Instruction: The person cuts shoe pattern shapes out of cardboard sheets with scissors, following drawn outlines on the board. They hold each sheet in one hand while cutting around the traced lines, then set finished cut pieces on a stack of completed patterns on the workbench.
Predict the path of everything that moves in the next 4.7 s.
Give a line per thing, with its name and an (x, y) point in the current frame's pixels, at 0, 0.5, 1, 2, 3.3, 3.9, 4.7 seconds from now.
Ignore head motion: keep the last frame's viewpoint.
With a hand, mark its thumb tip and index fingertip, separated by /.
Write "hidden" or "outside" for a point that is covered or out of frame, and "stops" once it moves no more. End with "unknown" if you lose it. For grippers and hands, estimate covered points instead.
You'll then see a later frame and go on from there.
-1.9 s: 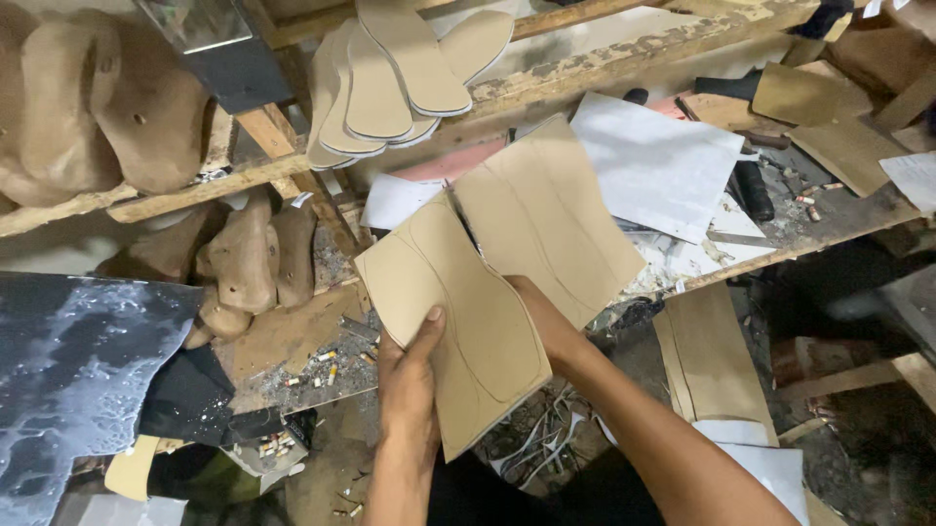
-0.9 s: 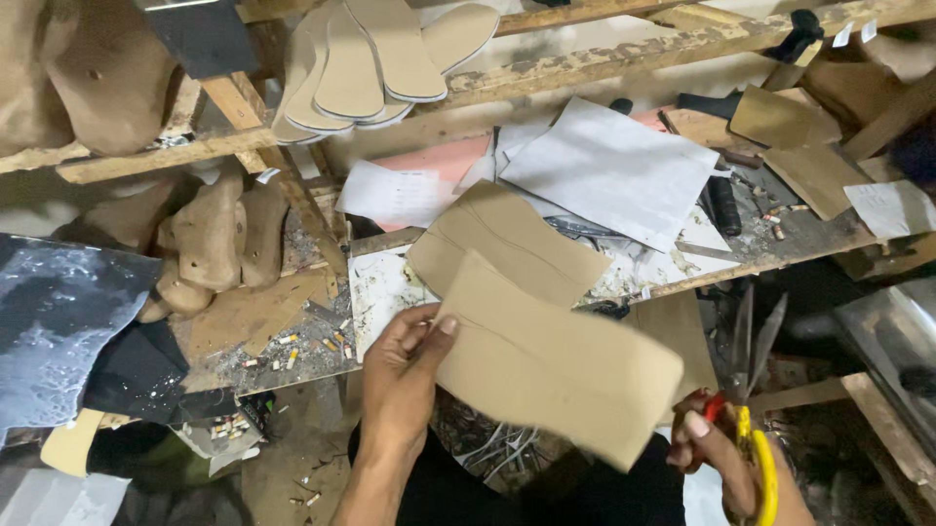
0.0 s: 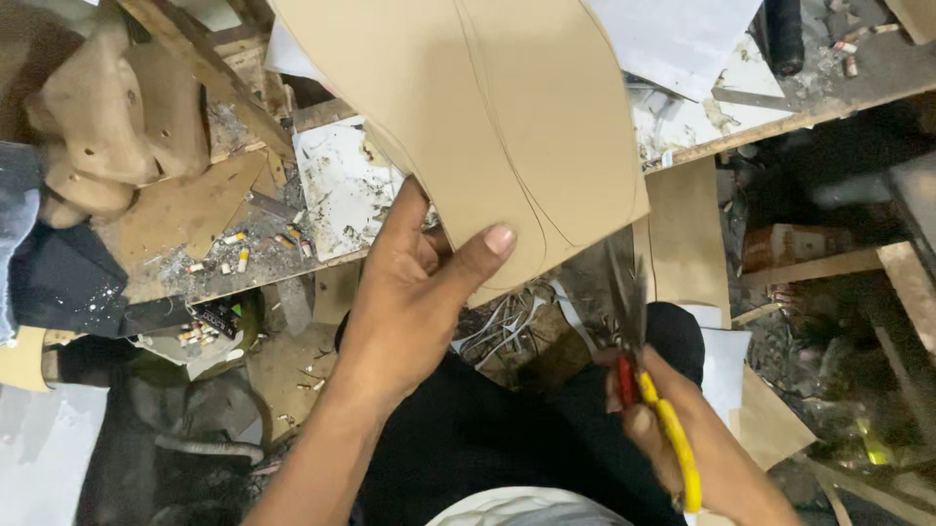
scissors with yellow and red handles: (638, 362) (605, 382) (614, 381) (605, 379) (608, 332) (604, 299) (573, 317)
tan cardboard insole pattern: (461, 131) (524, 148) (530, 145) (518, 166) (519, 232) (515, 240) (508, 300)
cardboard piece with one insole outline: hidden (651, 144) (662, 140) (666, 146) (652, 146) (624, 156) (592, 193)
left hand: (500, 235)/(478, 171) (547, 268)/(548, 241) (555, 272)/(555, 255) (549, 297)/(550, 272) (560, 308)/(568, 307) (571, 306)/(580, 308) (538, 293)/(530, 277)
right hand: (615, 399)/(601, 353) (580, 416)/(570, 368) (594, 417)/(586, 391) (565, 406)/(555, 359) (569, 394)/(559, 345) (581, 387)/(569, 335) (561, 404)/(556, 362)

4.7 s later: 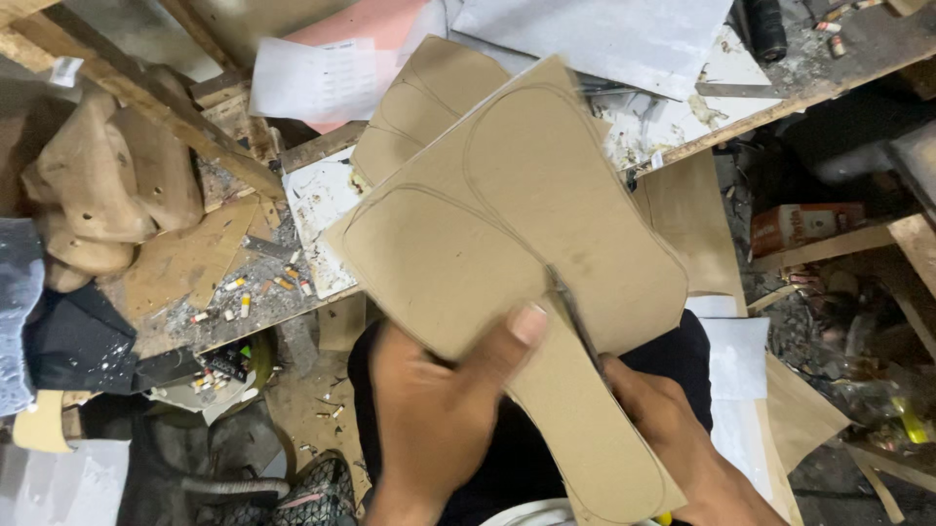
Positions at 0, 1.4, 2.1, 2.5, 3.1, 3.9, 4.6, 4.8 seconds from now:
scissors with yellow and red handles: (579, 329) (619, 382) (624, 381) (618, 356) (638, 350) (710, 374) (596, 319) (600, 307)
tan cardboard insole pattern: (505, 329) (521, 361) (542, 378) (542, 387) (540, 381) (488, 419) (324, 264) (343, 260)
cardboard piece with one insole outline: (578, 212) (629, 264) (665, 285) (658, 279) (689, 283) (694, 293) (654, 273) (654, 273)
left hand: (534, 319)/(525, 302) (543, 336)/(539, 303) (540, 309)/(551, 280) (550, 299)/(557, 289) (574, 322)/(578, 294) (564, 360)/(571, 312) (528, 224)/(521, 198) (532, 228)/(536, 215)
right hand: (575, 419)/(567, 375) (602, 424)/(591, 382) (605, 418)/(583, 359) (598, 396)/(594, 367) (617, 393)/(611, 361) (699, 411)/(719, 397) (558, 345)/(543, 333) (557, 332)/(544, 311)

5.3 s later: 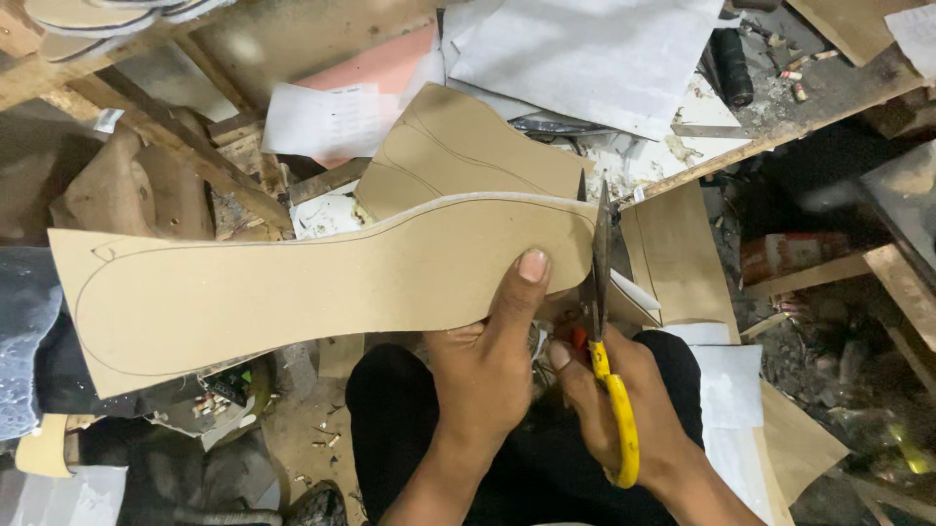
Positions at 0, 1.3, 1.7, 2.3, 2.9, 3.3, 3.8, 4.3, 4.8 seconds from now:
scissors with yellow and red handles: (598, 339) (646, 375) (653, 386) (646, 402) (643, 394) (656, 395) (638, 402) (638, 375) (590, 300)
tan cardboard insole pattern: (336, 288) (299, 169) (343, 154) (395, 185) (454, 211) (488, 229) (535, 298) (562, 333) (560, 344)
left hand: (532, 261)/(532, 239) (539, 297)/(540, 273) (550, 305)/(552, 273) (561, 307)/(549, 274) (575, 338)/(571, 303) (568, 341)/(558, 284) (547, 306)/(550, 278) (570, 333)/(573, 298) (566, 330)/(560, 299)
right hand: (559, 352)/(553, 339) (609, 400)/(607, 373) (627, 408)/(627, 390) (616, 422)/(600, 384) (625, 425)/(614, 391) (632, 417)/(646, 413) (609, 433)/(584, 376) (596, 429)/(578, 370) (600, 416)/(588, 383)

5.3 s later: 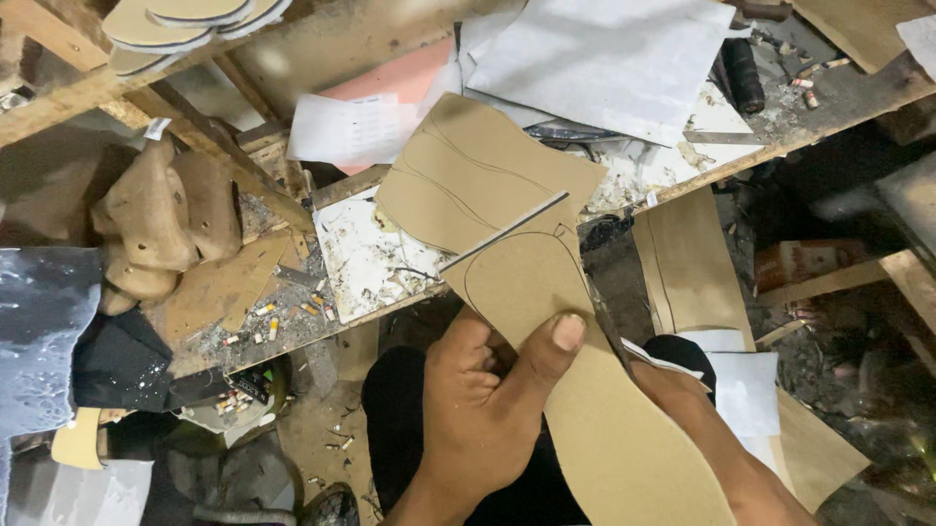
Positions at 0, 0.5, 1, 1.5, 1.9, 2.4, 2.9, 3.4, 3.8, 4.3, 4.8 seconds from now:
scissors with yellow and red handles: (611, 336) (607, 345) (612, 348) (612, 358) (612, 327) (624, 329) (649, 346) (673, 362) (588, 324) (593, 306) (608, 324)
tan cardboard insole pattern: (585, 387) (582, 393) (586, 405) (588, 397) (562, 386) (532, 393) (475, 398) (435, 408) (386, 260) (380, 275) (340, 277)
left hand: (567, 327)/(565, 310) (531, 313)/(525, 283) (556, 334)/(550, 306) (555, 296)/(560, 292) (556, 267)/(564, 257) (560, 284)/(565, 274) (552, 297)/(557, 300) (536, 318)/(542, 307) (500, 234)/(498, 205) (513, 242)/(514, 225) (518, 250)/(535, 240)
right hand: (641, 482)/(636, 368) (614, 416)/(598, 370) (611, 416)/(592, 385) (585, 396)/(573, 324) (588, 362)/(591, 344) (596, 365)/(595, 351) (641, 384)/(654, 379) (667, 391)/(697, 408) (560, 351)/(565, 349) (555, 323)/(547, 297) (572, 342)/(570, 339)

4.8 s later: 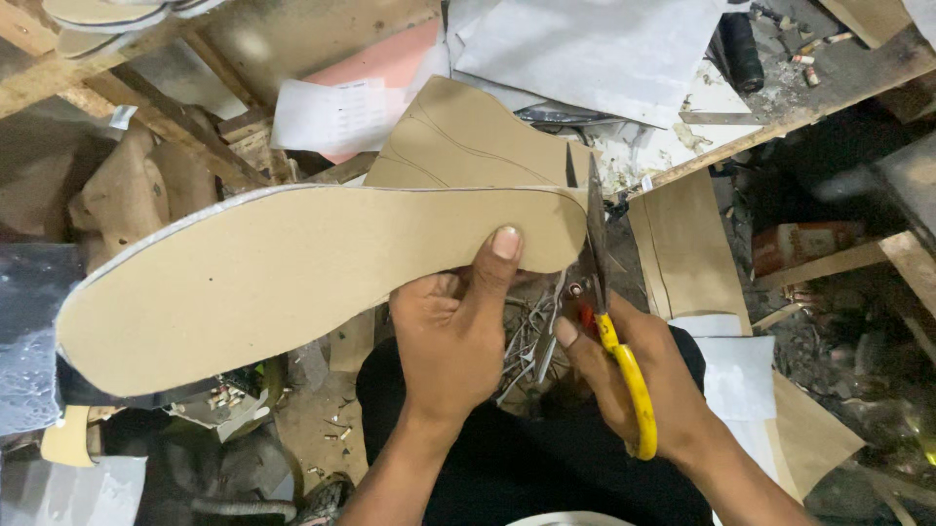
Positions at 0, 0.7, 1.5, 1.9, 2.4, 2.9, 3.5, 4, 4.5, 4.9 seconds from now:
scissors with yellow and red handles: (603, 313) (617, 333) (628, 357) (628, 360) (631, 347) (627, 342) (630, 345) (610, 358) (650, 323) (663, 321)
tan cardboard insole pattern: (322, 270) (284, 203) (331, 139) (361, 143) (395, 160) (330, 232) (447, 214) (435, 218) (407, 229) (429, 234)
left hand: (506, 239)/(525, 229) (509, 249)/(519, 228) (507, 265)/(515, 266) (517, 278)/(522, 277) (519, 274)/(515, 252) (509, 265)/(486, 230) (550, 301)/(516, 230) (526, 314)/(512, 234) (502, 271)/(520, 251) (553, 298)/(568, 265)
right hand: (566, 331)/(563, 328) (579, 350)/(581, 341) (599, 383)/(618, 370) (603, 387)/(623, 379) (601, 369)/(621, 366) (570, 386)/(605, 349) (552, 404)/(593, 291) (551, 393)/(572, 310) (580, 366)/(600, 310) (585, 354)/(599, 315)

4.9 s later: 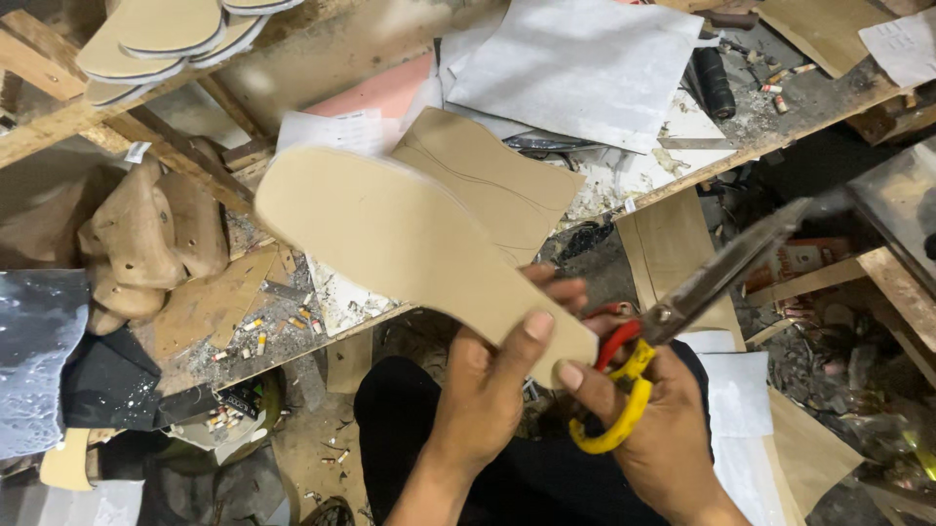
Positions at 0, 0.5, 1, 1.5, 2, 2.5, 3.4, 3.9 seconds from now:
scissors with yellow and red handles: (646, 336) (673, 322) (664, 306) (683, 346) (613, 343) (622, 352) (600, 365) (588, 360)
tan cardboard insole pattern: (421, 256) (474, 261) (451, 231) (512, 378) (566, 385) (506, 361) (382, 245) (428, 303)
left hand: (536, 315)/(552, 283) (499, 285)/(503, 273) (556, 325)/(541, 288) (508, 288)/(500, 261) (539, 317)/(552, 288) (527, 334)/(532, 299) (499, 311)/(481, 273) (532, 324)/(533, 303)
right hand: (572, 369)/(586, 331) (606, 356)/(615, 325) (614, 352)/(623, 304) (648, 406)/(672, 330) (580, 442)/(618, 289) (631, 434)/(656, 352) (575, 439)/(606, 332) (548, 446)/(597, 327)

